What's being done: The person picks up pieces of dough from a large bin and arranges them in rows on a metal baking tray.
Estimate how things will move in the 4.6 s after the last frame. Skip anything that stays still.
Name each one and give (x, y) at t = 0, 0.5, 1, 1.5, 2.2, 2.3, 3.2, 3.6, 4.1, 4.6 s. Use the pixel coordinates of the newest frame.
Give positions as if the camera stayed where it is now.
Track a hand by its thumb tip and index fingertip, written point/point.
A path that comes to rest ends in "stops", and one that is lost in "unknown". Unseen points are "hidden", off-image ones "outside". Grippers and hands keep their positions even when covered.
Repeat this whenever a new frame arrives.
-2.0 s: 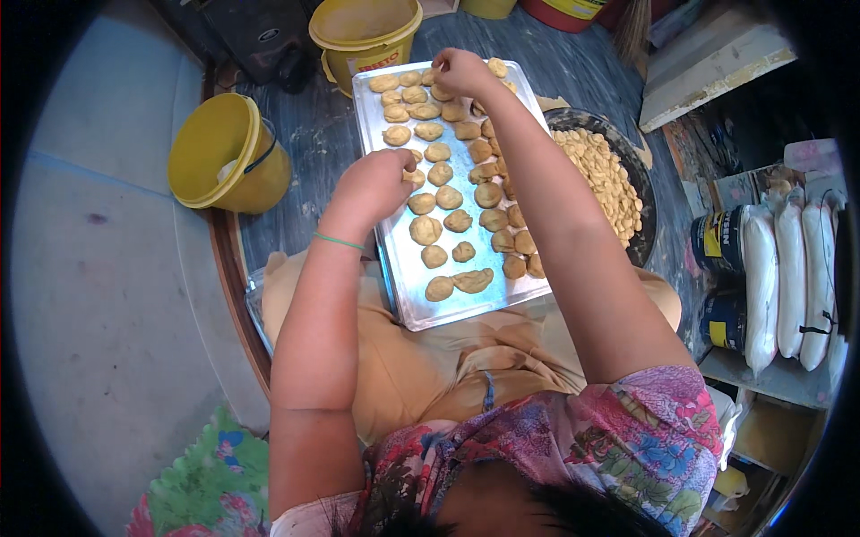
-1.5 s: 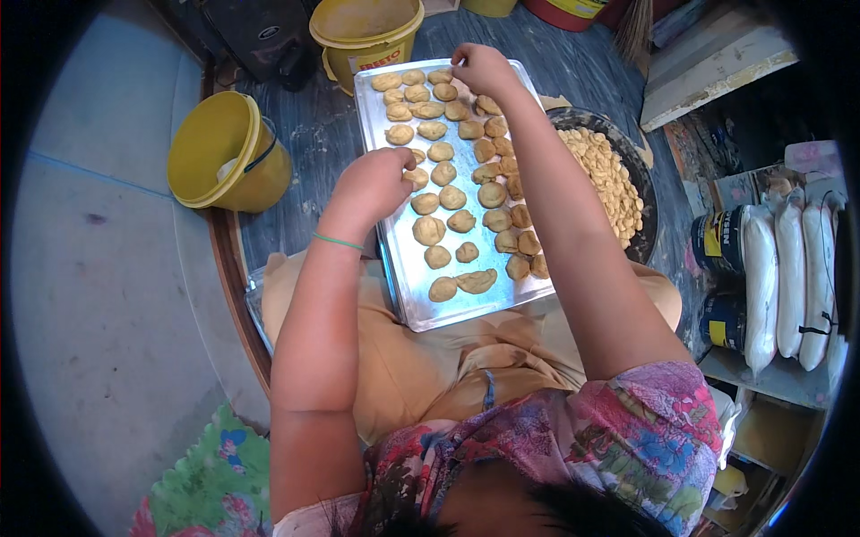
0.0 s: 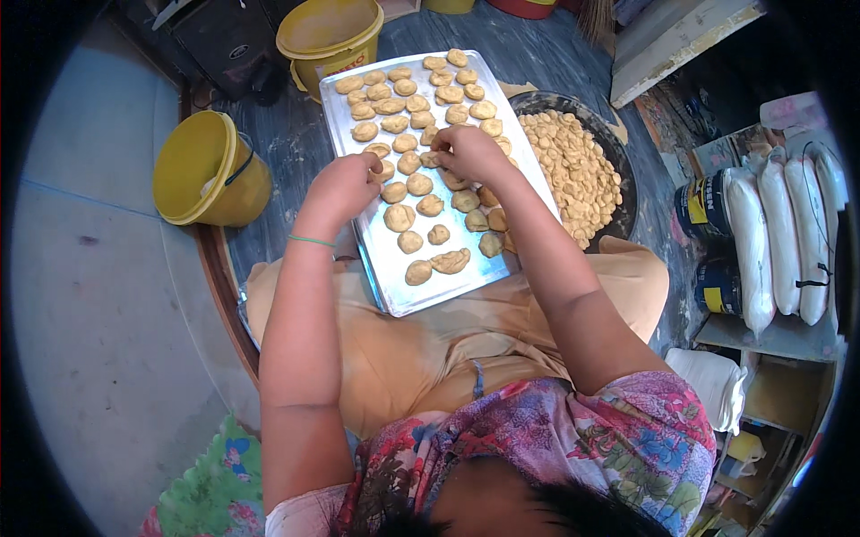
right hand: (444, 156)/(437, 146) (456, 175)/(453, 164) (479, 207)/(474, 194) (498, 239)/(489, 225) (518, 238)/(512, 218) (519, 241)/(511, 220) (502, 198)/(497, 185) (498, 169)/(490, 155) (482, 144)/(473, 133) (463, 132)/(457, 120)

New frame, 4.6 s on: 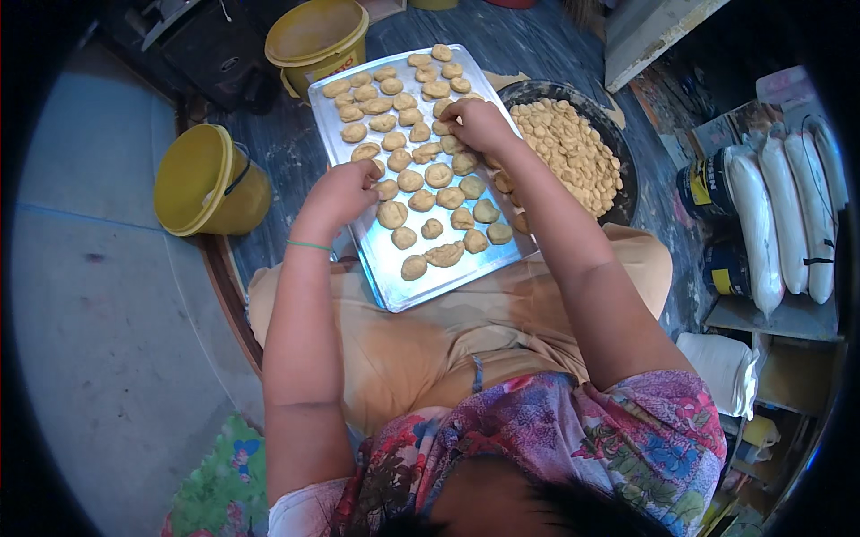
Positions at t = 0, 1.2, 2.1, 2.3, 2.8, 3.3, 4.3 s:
right hand: (454, 125)/(447, 115) (428, 72)/(418, 63) (457, 45)/(461, 36) (443, 53)/(452, 43) (432, 69)/(429, 52) (450, 85)/(458, 78) (480, 129)/(489, 117)

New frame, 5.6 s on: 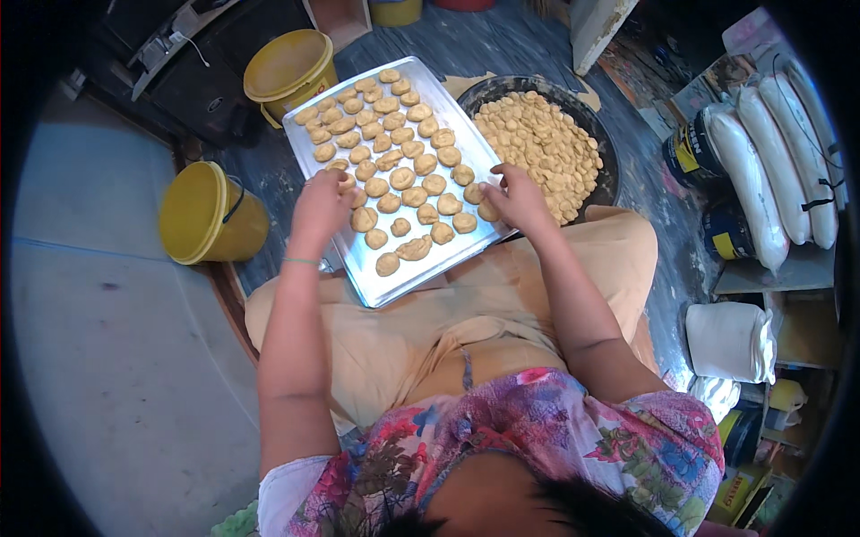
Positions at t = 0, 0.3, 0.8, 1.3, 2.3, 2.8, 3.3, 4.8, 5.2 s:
empty metal baking tray: hidden hidden hidden hidden (319, 349) (323, 361) (190, 381) (400, 174) (394, 178)
left hand: (360, 191)/(347, 176) (434, 213)/(411, 175) (367, 180)/(335, 160) (356, 165)/(324, 145) (340, 388)/(328, 404) (325, 387)/(332, 394) (204, 449)/(213, 449) (338, 225)/(315, 208) (336, 226)/(311, 206)
right hand: (480, 187)/(492, 174) (433, 178)/(439, 141) (438, 159)/(447, 128) (377, 135)/(388, 101) (303, 386)/(293, 373) (293, 382)/(283, 367) (256, 358)/(226, 330) (462, 139)/(474, 103) (385, 169)/(386, 130)

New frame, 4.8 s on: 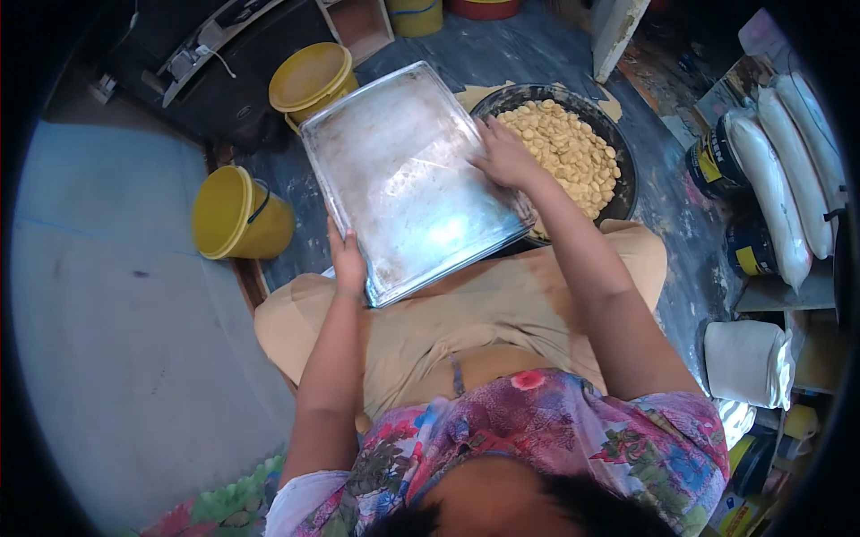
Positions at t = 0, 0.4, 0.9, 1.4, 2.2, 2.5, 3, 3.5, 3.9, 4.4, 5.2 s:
handful of dough pieces: hidden hidden hidden hidden hidden hidden (538, 201) (546, 180) (556, 100) (407, 164) (407, 181)
left hand: (350, 229)/(330, 212) (348, 230)/(325, 211) (526, 104)/(521, 97) (526, 141)/(513, 121) (532, 171)/(523, 166) (522, 167)/(510, 163) (532, 215)/(527, 180) (531, 187)/(534, 168) (544, 113)/(541, 90) (395, 186)/(382, 144) (333, 140)/(335, 122)
right hand: (466, 147)/(478, 112) (392, 177)/(396, 139) (562, 137)/(574, 135) (546, 190)/(536, 177) (553, 148)/(562, 139) (543, 188)/(534, 165) (546, 222)/(536, 183) (548, 191)/(548, 167) (558, 120)/(553, 90) (431, 174)/(402, 132) (369, 117)/(365, 104)

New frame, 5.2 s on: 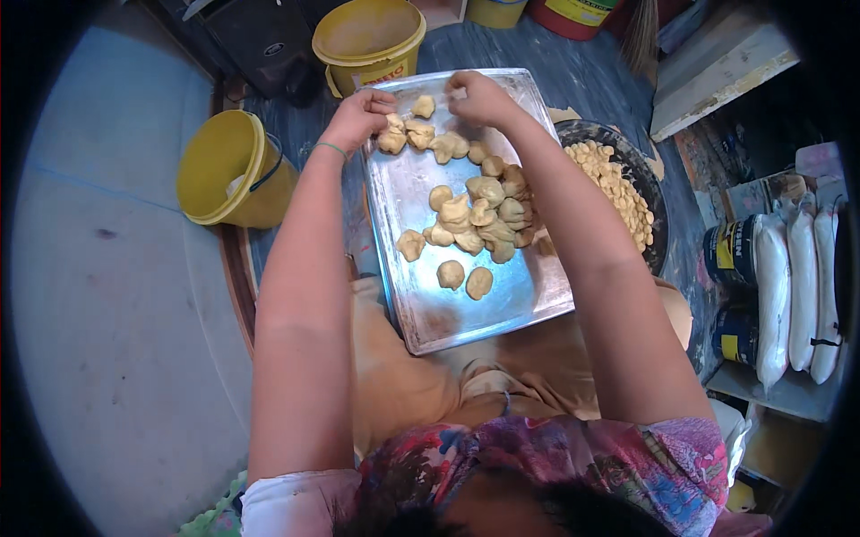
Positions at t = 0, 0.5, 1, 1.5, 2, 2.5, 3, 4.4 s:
small dough lump: (391, 138) (388, 105) (393, 97) stops
small dough lump: hidden hidden hidden hidden (468, 77) (486, 81) stops
left hand: (392, 123)/(398, 100) (385, 97)/(385, 87) (395, 95)/(389, 84) (431, 90)/(426, 74) (446, 93)/(447, 78) (457, 90)/(462, 83) (453, 101)/(454, 92) (405, 116)/(400, 116)
right hand: (442, 109)/(439, 90) (411, 110)/(412, 90) (432, 85)/(432, 71) (450, 93)/(444, 77) (462, 84)/(465, 67) (487, 78)/(492, 67) (480, 101)/(481, 98) (436, 105)/(435, 93)

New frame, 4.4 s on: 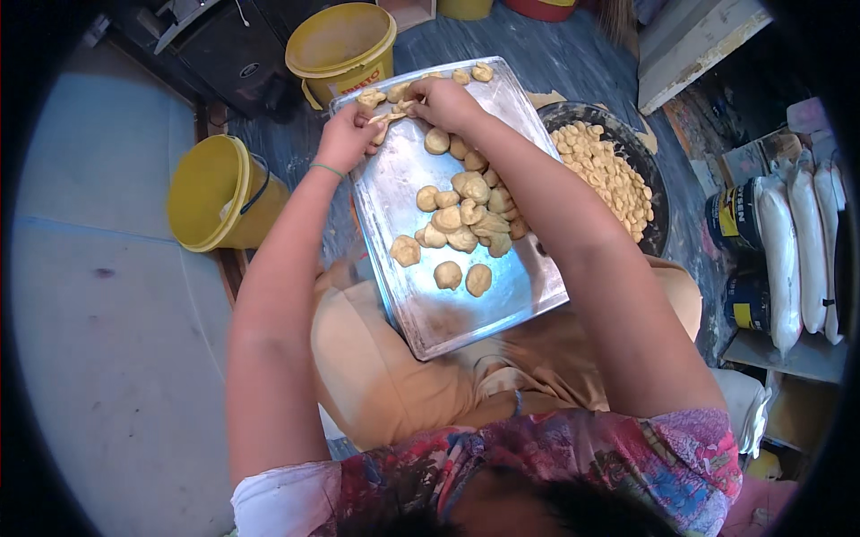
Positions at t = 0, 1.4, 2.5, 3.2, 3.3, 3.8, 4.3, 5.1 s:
small dough lump: hidden hidden hidden (407, 164) (380, 144) hidden hidden hidden
small dough lump: hidden hidden hidden (449, 139) (428, 139) (432, 130) (443, 118) (443, 118)
left hand: (383, 119)/(379, 120) (396, 114)/(383, 95) (465, 108)/(478, 90) (401, 170)/(397, 153) (385, 152)/(379, 138) (413, 147)/(413, 129) (421, 137)/(421, 135) (432, 132)/(435, 121)
right hand: (414, 105)/(411, 92) (453, 140)/(455, 121) (490, 92)/(492, 77) (436, 133)/(431, 125) (426, 139)/(419, 128) (437, 127)/(429, 114) (469, 141)/(466, 128) (488, 126)/(482, 112)

